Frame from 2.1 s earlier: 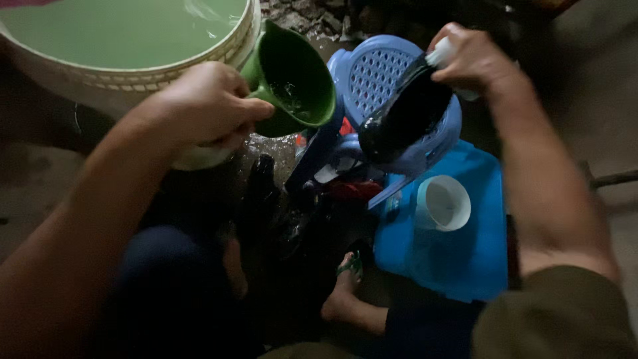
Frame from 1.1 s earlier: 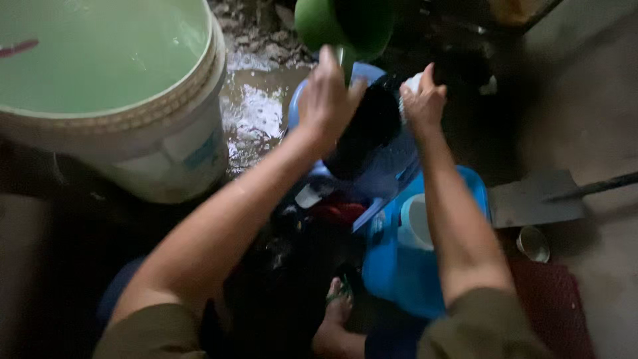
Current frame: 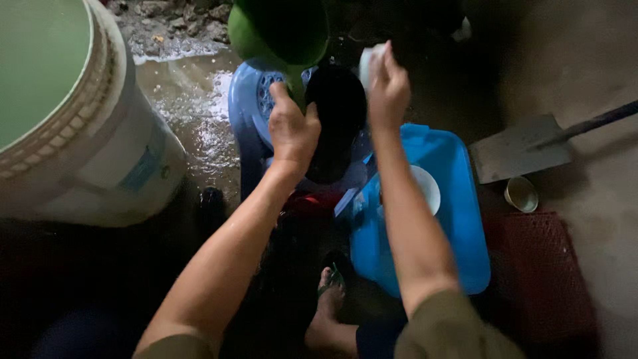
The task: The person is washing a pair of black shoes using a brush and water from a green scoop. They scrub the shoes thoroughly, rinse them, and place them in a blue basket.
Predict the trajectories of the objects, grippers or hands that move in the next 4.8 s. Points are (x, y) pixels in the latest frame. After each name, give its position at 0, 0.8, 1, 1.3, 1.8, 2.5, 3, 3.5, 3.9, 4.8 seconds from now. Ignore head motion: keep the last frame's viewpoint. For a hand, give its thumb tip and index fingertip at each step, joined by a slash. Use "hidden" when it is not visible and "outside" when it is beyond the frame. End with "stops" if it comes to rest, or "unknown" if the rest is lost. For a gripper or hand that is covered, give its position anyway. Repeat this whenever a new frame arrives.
green plastic water scoop: (279, 30) outside outside outside (193, 34) (268, 58) (281, 71) stops
white scrub brush: (370, 68) (271, 28) (159, 58) (140, 64) (361, 48) (363, 81) (359, 106) (383, 136) (386, 135) (360, 67)
black shoe: (334, 120) (334, 120) (334, 120) (334, 120) (334, 120) (334, 120) (334, 120) (341, 110) (349, 121) (351, 121)
left hand: (312, 104)/(288, 89) (56, 50)/(22, 56) (1, 109)/outside (42, 96)/(34, 97) (152, 45)/(153, 62) (253, 75)/(244, 86) (278, 104)/(272, 124) (356, 150)/(337, 119) (354, 180)/(336, 126) (355, 184)/(349, 146)
right hand: (377, 59)/(383, 43) (273, 61)/outside (158, 86)/(152, 8) (128, 77)/(133, 23) (338, 69)/(365, 6) (348, 105)/(370, 59) (347, 125)/(369, 76) (377, 129)/(379, 126) (384, 151)/(405, 129) (364, 67)/(364, 50)

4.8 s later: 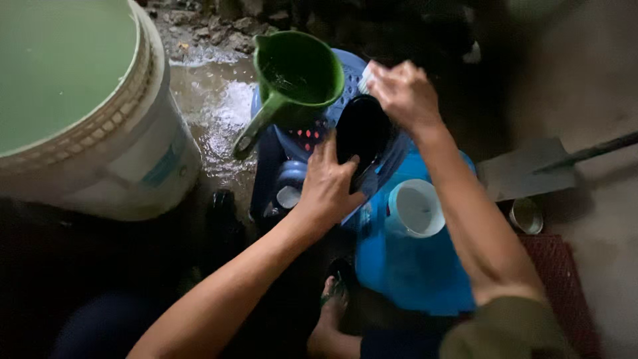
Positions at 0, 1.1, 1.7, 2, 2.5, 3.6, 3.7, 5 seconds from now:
white scrub brush: (370, 79) (347, 134) (358, 136) (357, 157) (355, 127) hidden hidden (397, 74)
black shoe: (362, 132) (338, 145) (312, 138) (310, 139) (310, 138) (363, 128) (364, 129) (351, 132)
left hand: (360, 192)/(356, 154) (345, 200)/(315, 149) (357, 202)/(332, 168) (358, 208)/(328, 156) (356, 203)/(328, 158) (366, 198)/(326, 154) (369, 197)/(323, 156) (336, 185)/(337, 146)
right hand: (374, 79)/(375, 62) (340, 147)/(349, 136) (349, 148)/(366, 123) (356, 188)/(369, 141) (367, 140)/(358, 119) (412, 114)/(411, 126) (411, 130)/(409, 145) (387, 88)/(400, 61)

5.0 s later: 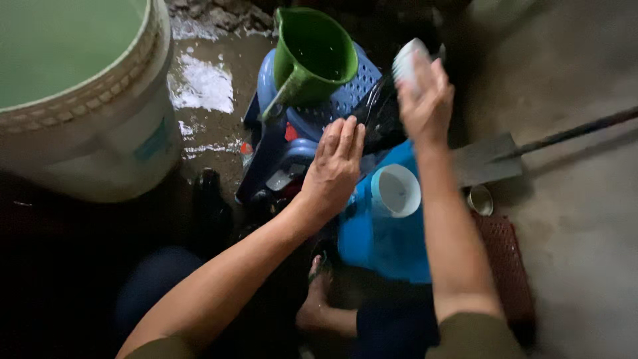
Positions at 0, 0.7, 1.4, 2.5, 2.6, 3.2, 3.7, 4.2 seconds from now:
green plastic water scoop: (312, 58) (312, 58) (312, 58) (315, 34) (309, 39) (305, 49) (236, 46) (230, 58)
white scrub brush: (409, 66) (372, 84) (380, 105) (355, 116) stops
black shoe: (384, 112) (393, 97) (345, 138) (345, 138) (345, 138) (345, 138) (355, 110) (335, 114)
left hand: (352, 164)/(356, 127) (350, 154)/(355, 122) (321, 125)/(318, 130) (329, 91)/(320, 109) (316, 96)/(314, 104) (303, 115)/(301, 111) (246, 97)/(237, 110) (243, 121)/(234, 131)
right hand: (399, 78)/(412, 54) (366, 113)/(370, 90) (364, 124)/(374, 99) (335, 109)/(354, 81) (338, 107)/(352, 82) (330, 106)/(332, 88) (324, 130)/(350, 110) (320, 85)/(347, 96)

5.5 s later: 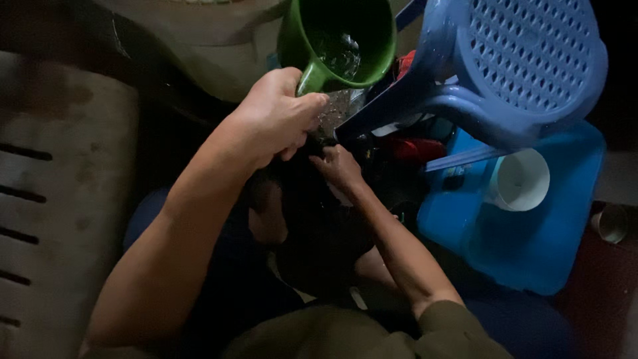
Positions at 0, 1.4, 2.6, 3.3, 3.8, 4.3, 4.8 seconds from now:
green plastic water scoop: (337, 40) (311, 188) (334, 156) outside outside outside outside
white scrub brush: (339, 192) (361, 240) hidden hidden (541, 257) (554, 157) (499, 26)
black shoe: hidden hidden (335, 207) (348, 189) (457, 212) (553, 99) (560, 114)
left hand: (325, 95)/(320, 107) (288, 237)/(295, 224) (316, 197)/(318, 194) outside outside outside outside/(491, 7)
right hand: (311, 162)/(324, 162) (324, 220)/(326, 206) (337, 215)/(349, 215) (335, 211)/(346, 204) (510, 148)/(509, 133) (536, 86)/(576, 64) (491, 35)/(517, 20)

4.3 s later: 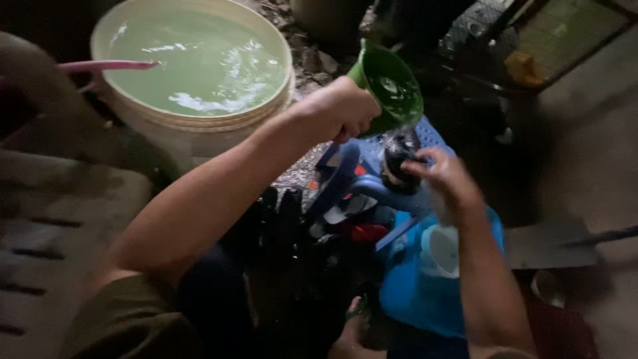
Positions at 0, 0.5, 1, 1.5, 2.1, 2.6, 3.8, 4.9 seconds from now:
green plastic water scoop: (386, 88) (377, 85) (381, 103) (395, 116) (391, 120) (391, 120) (391, 120) (400, 121)
white scrub brush: (439, 204) (386, 139) (407, 154) (428, 170) (426, 153) (430, 147) (429, 140) (408, 170)
black shoe: (401, 160) (406, 166) (406, 166) (406, 166) (423, 170) (425, 171) (422, 170) (406, 172)
left hand: (375, 110)/(369, 115) (377, 115)/(366, 127) (381, 133)/(373, 144) (391, 134)/(379, 149) (412, 203)/(413, 201) (411, 205)/(410, 205) (407, 198)/(409, 196) (385, 155)/(375, 160)
right hand: (412, 165)/(428, 153) (383, 143)/(395, 136) (397, 136)/(420, 126) (415, 161)/(428, 157) (418, 160)/(424, 145) (423, 153)/(428, 141) (424, 141)/(431, 128) (410, 148)/(416, 144)

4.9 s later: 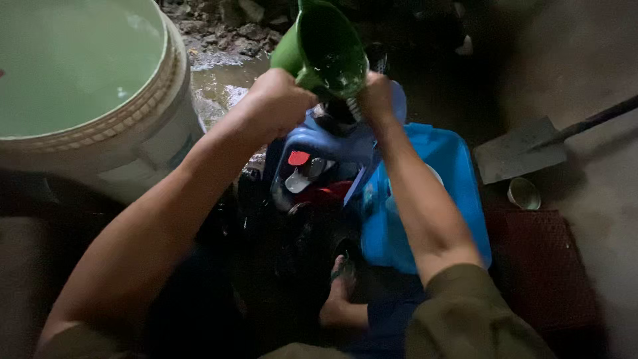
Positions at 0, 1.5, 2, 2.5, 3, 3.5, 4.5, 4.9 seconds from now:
green plastic water scoop: (321, 52) (314, 18) (241, 58) (237, 46) (225, 44) (232, 53) (242, 59) (237, 60)
white scrub brush: (355, 106) (359, 82) (367, 73) (337, 101) outside (412, 33) (423, 113) (419, 110)
black shoe: (341, 112) (341, 112) (341, 112) (342, 96) (388, 19) (359, 64) (356, 90) (345, 102)
left hand: (310, 100)/(302, 109) (303, 88)/(299, 81) (264, 101)/(256, 103) (252, 87)/(247, 86) (242, 85)/(240, 84) (242, 86)/(237, 85) (277, 104)/(268, 104) (268, 105)/(261, 106)
right hand: (350, 81)/(356, 74) (348, 91)/(352, 75) (355, 61)/(366, 44) (320, 101)/(319, 82) outside (409, 34)/(390, 2) (417, 106)/(426, 94) (408, 113)/(421, 100)

